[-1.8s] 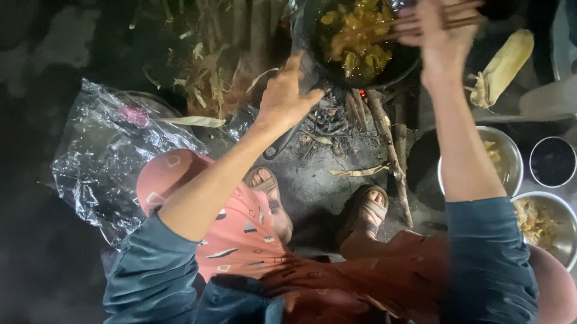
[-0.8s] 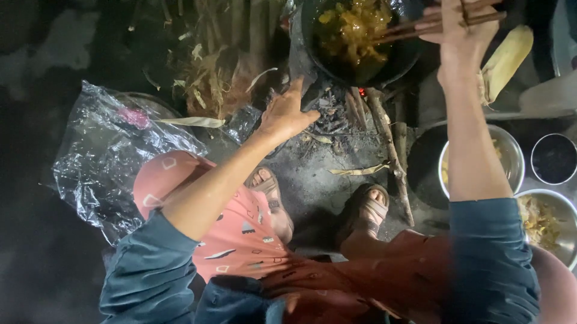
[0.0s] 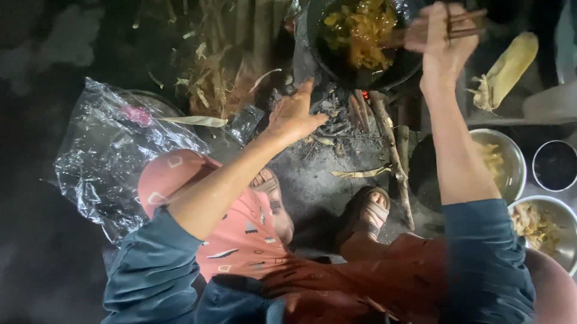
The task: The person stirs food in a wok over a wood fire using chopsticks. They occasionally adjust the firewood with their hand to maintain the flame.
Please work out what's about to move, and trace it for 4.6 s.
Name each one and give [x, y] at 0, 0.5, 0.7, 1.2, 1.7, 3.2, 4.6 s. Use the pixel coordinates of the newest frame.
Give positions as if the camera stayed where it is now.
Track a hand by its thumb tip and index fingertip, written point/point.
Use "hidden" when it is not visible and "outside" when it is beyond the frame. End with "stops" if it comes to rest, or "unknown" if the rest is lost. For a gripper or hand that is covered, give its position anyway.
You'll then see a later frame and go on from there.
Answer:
brown wooden chopstick: [433, 38] [447, 36] [456, 31] [430, 31] [419, 39] [472, 34] [446, 40]
brown wooden chopstick: [435, 23] [446, 17] [453, 20] [434, 18] [410, 23] outside [316, 6]
left hand: [325, 116]/[310, 77] [325, 117]/[309, 77] [326, 119]/[310, 78] [324, 113]/[307, 69] [347, 54]/outside outside/[320, 5] [310, 4]/outside
right hand: [437, 8]/[430, 8] [456, 5]/outside outside [447, 2]/[440, 0] [396, 23]/[397, 50] [497, 5]/[483, 18] [459, 20]/[437, 32]

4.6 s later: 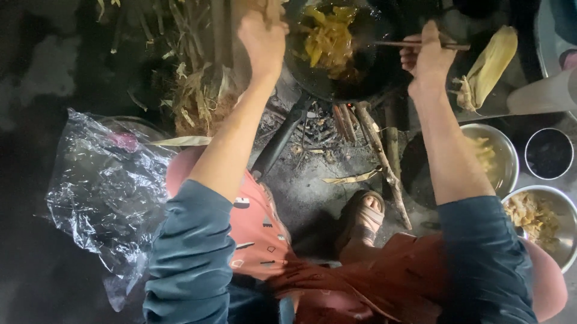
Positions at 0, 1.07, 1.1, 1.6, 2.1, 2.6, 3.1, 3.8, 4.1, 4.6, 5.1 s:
brown wooden chopstick: [417, 45] [422, 37] [426, 35] [440, 35] [416, 41] [424, 44] [413, 53] [417, 56] [433, 33] [427, 46] [425, 51]
brown wooden chopstick: [284, 22] [297, 15] [295, 14] [298, 13] [298, 21] [294, 19] [296, 32] [297, 26] [309, 15] [300, 16] [295, 25]
left hand: [278, 19]/[284, 9] [282, 3]/[288, 0] outside [292, 2]/[302, 7] [285, 4]/[296, 10] [286, 1]/[300, 14] [289, 16]/[298, 23] [292, 13]/[300, 18] [281, 1]/outside [290, 20]/outside [294, 12]/[298, 24]
right hand: [428, 24]/[408, 38] [445, 21]/[430, 30] [452, 16]/[436, 27] [464, 13]/[445, 25] [433, 29]/[425, 34] [446, 31]/[436, 36] [432, 35]/[413, 48] [434, 36]/[415, 48] [471, 17]/[449, 31] [448, 31]/[436, 38] [444, 34]/[429, 42]

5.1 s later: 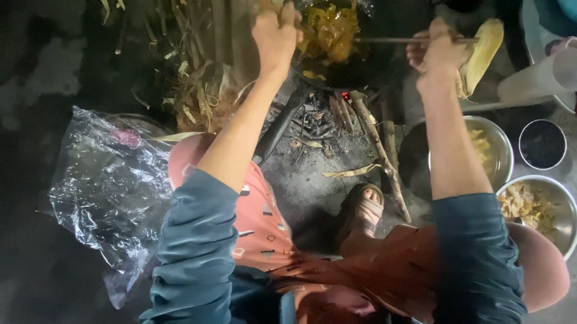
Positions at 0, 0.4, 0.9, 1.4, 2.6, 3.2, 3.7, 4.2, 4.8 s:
brown wooden chopstick: [416, 40] [423, 36] [417, 27] [419, 27] [437, 34] [438, 34] [439, 35] [427, 33] [409, 36]
left hand: [290, 5]/[294, 16] [266, 17]/[276, 10] [273, 12]/[277, 9] outside outside outside [276, 6]/outside outside outside
right hand: [433, 24]/[419, 32] [443, 13]/[428, 26] [442, 10]/[428, 18] [447, 14]/[432, 22] [465, 18]/[445, 30] [461, 26]/[455, 21] [464, 18]/[449, 27] [449, 23]/[434, 29] [432, 26]/[424, 30]

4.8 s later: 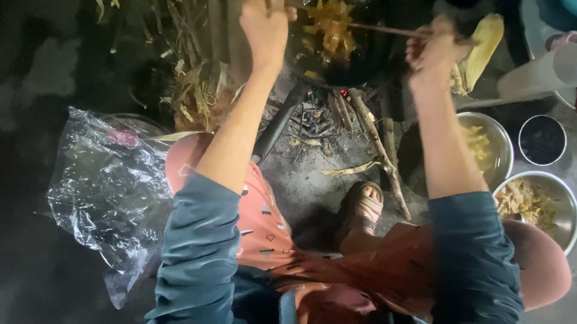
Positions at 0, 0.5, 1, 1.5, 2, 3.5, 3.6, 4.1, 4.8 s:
brown wooden chopstick: [410, 33] [401, 35] [406, 33] [440, 35] [434, 28] [394, 25] [394, 24] [410, 38] [453, 25]
brown wooden chopstick: [294, 5] [292, 18] [267, 15] [283, 11] hidden hidden hidden [294, 16] [303, 8]
golden fried food pieces: [331, 29] [327, 29] [320, 28] [324, 30] [331, 26] [324, 30] [327, 34] [332, 44] [335, 40]
left hand: outside [276, 4]/[287, 8] [282, 11]/[292, 20] [280, 11]/[290, 16] [272, 8]/[278, 4] outside/[261, 14] outside [290, 6]/[297, 6] outside
right hand: [434, 23]/[426, 27] [430, 28]/[416, 35] [414, 16]/[399, 29] [458, 24]/[447, 24] [458, 7]/[439, 23] [383, 9]/[379, 20] [395, 5]/[386, 19] [420, 29]/[413, 31] [475, 0]/[455, 23]

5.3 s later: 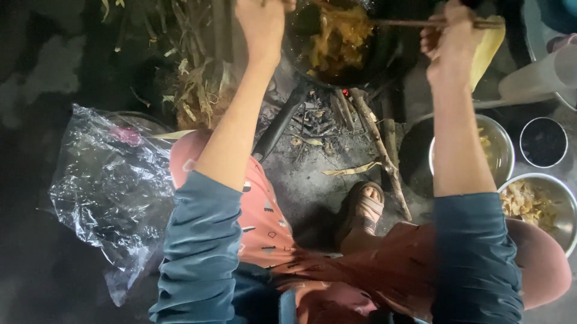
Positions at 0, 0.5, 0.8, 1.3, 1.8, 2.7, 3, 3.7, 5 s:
brown wooden chopstick: [433, 23] [415, 40] [441, 32] [439, 29] [429, 28] [413, 45] [442, 31] [414, 42] [400, 48]
brown wooden chopstick: [311, 3] [301, 14] [299, 12] [296, 8] [293, 4] [301, 27] [286, 6] [294, 22] [302, 20]
golden fried food pieces: [340, 36] [343, 35] [342, 33] [340, 34] [335, 34] [338, 30] [339, 32] [338, 31] [331, 45]
left hand: outside [289, 19]/[293, 3] [285, 13]/outside [278, 3]/outside outside [288, 12]/[297, 15] outside/[291, 3] [282, 7]/[292, 16] [285, 5]/[292, 5]
right hand: [448, 11]/[436, 16] [428, 24]/[418, 31] [448, 20]/[433, 28] [464, 9]/[445, 26] [443, 12]/[434, 19] [419, 32]/[411, 34] [459, 13]/[450, 22] [425, 31]/[417, 31] [418, 35]/[411, 39]

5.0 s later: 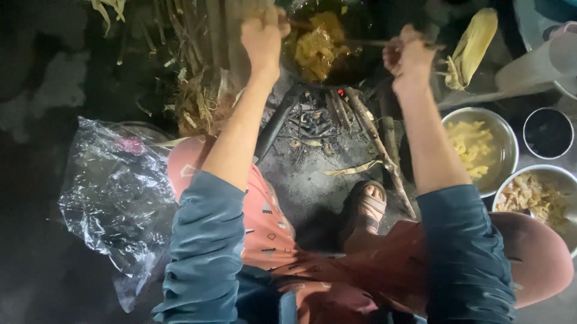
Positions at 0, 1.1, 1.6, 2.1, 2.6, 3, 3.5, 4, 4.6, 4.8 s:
brown wooden chopstick: [389, 44] [401, 38] [412, 29] [415, 28] [402, 33] [372, 48] [411, 36] [396, 44] [396, 46] [400, 37]
brown wooden chopstick: [290, 22] [288, 23] [283, 13] [289, 18] [284, 14] [297, 17] [295, 21] [291, 30] [287, 27] [288, 22]
golden fried food pieces: [320, 45] [324, 43] [325, 39] [324, 37] [326, 39] [325, 41] [327, 39] [327, 36] [323, 35] [325, 32]
left hand: [272, 9]/[280, 9] [281, 8]/[290, 17] [276, 24]/[285, 8] [281, 16]/outside [279, 19]/[287, 9] [295, 16]/[296, 16] [295, 11]/[300, 25] [280, 12]/[289, 18] [279, 11]/[287, 21] [271, 1]/[281, 10]
right hand: [406, 30]/[399, 35] [406, 19]/[396, 34] [414, 7]/[404, 17] [430, 7]/[421, 17] [409, 7]/[399, 33] [360, 32]/[361, 50] [416, 10]/[405, 27] [399, 24]/[390, 34] [403, 30]/[394, 38] [414, 26]/[407, 32]

